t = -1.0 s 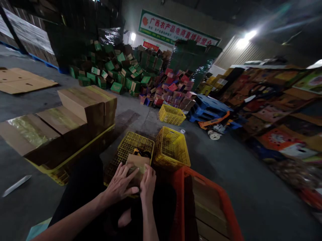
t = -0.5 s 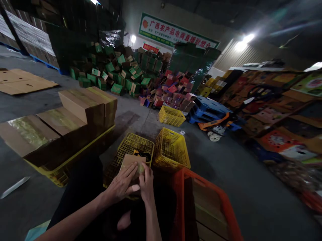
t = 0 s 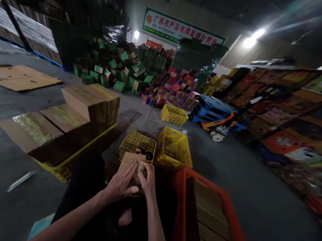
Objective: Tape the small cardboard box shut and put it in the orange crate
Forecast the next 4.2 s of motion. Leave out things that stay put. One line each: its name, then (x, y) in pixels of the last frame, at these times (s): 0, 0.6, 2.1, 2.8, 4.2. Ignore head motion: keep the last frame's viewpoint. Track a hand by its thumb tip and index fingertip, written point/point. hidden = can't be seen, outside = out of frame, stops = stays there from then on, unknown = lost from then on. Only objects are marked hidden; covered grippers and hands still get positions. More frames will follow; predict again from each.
right hand: (141, 170)/(141, 162) (139, 171)/(139, 162) (136, 164)/(140, 158) (136, 166)/(139, 159) (139, 189)/(142, 179)

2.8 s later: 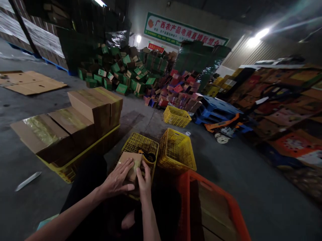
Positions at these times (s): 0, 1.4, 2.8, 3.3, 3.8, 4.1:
small taped cardboard box: (129, 169) (128, 176) (37, 110) (59, 109) (57, 100) (63, 103)
left hand: (133, 188)/(135, 162) (120, 163)/(121, 151) unknown
right hand: (138, 168)/(142, 161) (142, 191)/(144, 182) (66, 135)/(92, 125) (59, 128)/(87, 119) (66, 115)/(83, 113) unknown

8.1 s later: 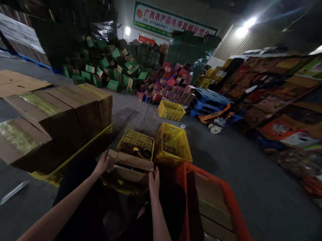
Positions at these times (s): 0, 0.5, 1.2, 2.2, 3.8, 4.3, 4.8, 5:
left hand: (108, 156)/(109, 151) (115, 161)/(116, 158) (119, 179)/(115, 155) (121, 179)/(119, 158) (125, 172)/(129, 166) (123, 171)/(127, 167) unknown
right hand: (151, 172)/(156, 167) (150, 178)/(146, 179) (136, 183)/(134, 181) (137, 175)/(146, 160) (138, 173)/(134, 168) (142, 175)/(139, 172) (143, 174)/(140, 171) (141, 173)/(141, 166)

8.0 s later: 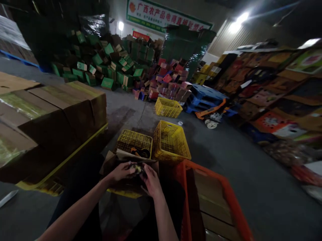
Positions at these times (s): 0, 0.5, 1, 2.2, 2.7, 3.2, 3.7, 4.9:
plastic-wrapped yellow spotted item: (136, 169) (136, 167) (135, 166) (135, 167) (135, 167) (130, 163) (130, 169) (137, 167)
left hand: (134, 167)/(137, 164) (131, 162)/(132, 167) (129, 161)/(132, 160) (131, 166)/(132, 164) (130, 164)/(130, 161) (130, 165)/(132, 162) (131, 166)/(133, 164) (132, 169)/(134, 166)
right hand: (145, 167)/(143, 164) (143, 168)/(142, 165) (144, 167)/(143, 164) (141, 168)/(139, 166) (140, 169)/(139, 165) (135, 177)/(134, 166) unknown

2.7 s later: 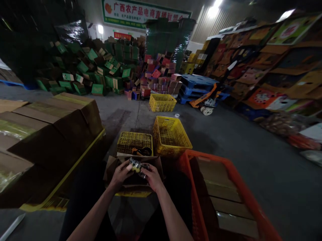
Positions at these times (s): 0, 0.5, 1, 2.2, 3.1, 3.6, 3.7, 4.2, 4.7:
plastic-wrapped yellow spotted item: (137, 167) (131, 164) (132, 170) (140, 166) (145, 162) (138, 170) stops
right hand: (142, 168)/(141, 164) (138, 176)/(136, 166) unknown

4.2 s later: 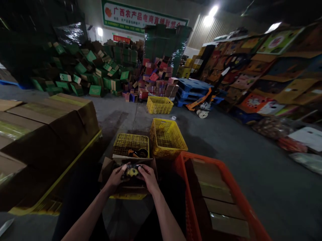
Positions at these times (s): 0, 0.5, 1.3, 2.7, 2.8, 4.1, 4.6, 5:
plastic-wrapped yellow spotted item: (132, 171) (131, 170) (131, 173) (129, 171) (129, 172) (150, 165) (145, 173) (144, 171)
left hand: (127, 165)/(130, 164) (125, 163)/(128, 163) (126, 163)/(131, 169) (124, 163)/(127, 164) (124, 162)/(128, 164) (148, 165)/(148, 165) (132, 171)/(133, 165) (129, 166)/(132, 164)
right hand: (140, 167)/(137, 166) (149, 161)/(147, 156) (140, 167)/(136, 165) (138, 170)/(136, 164) (138, 170)/(136, 165) (151, 165)/(149, 162) (145, 169)/(143, 165) (141, 164)/(141, 165)

